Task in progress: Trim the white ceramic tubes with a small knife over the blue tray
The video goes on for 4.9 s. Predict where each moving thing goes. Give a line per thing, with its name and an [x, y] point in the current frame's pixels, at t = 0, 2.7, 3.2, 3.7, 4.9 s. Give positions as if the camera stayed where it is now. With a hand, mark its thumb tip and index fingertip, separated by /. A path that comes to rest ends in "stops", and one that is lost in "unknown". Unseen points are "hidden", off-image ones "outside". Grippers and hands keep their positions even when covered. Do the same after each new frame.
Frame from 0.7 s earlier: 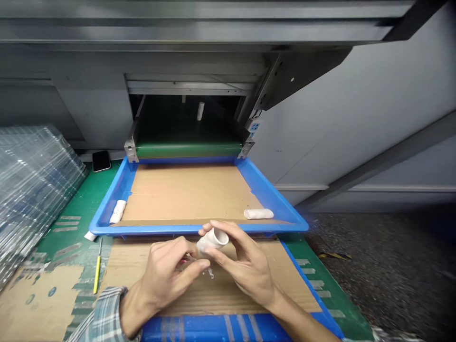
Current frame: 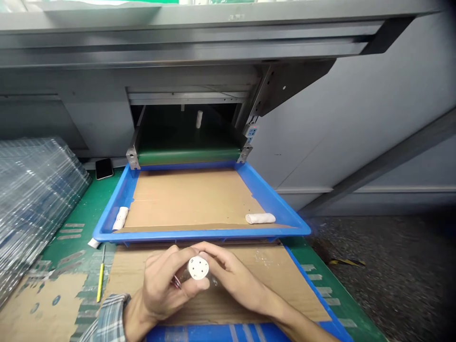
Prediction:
white ceramic tube: [199, 120] [199, 120] [180, 127] [209, 259] [204, 237]
small knife with pink handle: [176, 280] hidden hidden [131, 295] [172, 242]
right hand: [198, 254]/[185, 256] [203, 135]/[205, 130] [181, 134]/[182, 128] [194, 249]/[196, 227] [211, 244]/[206, 223]

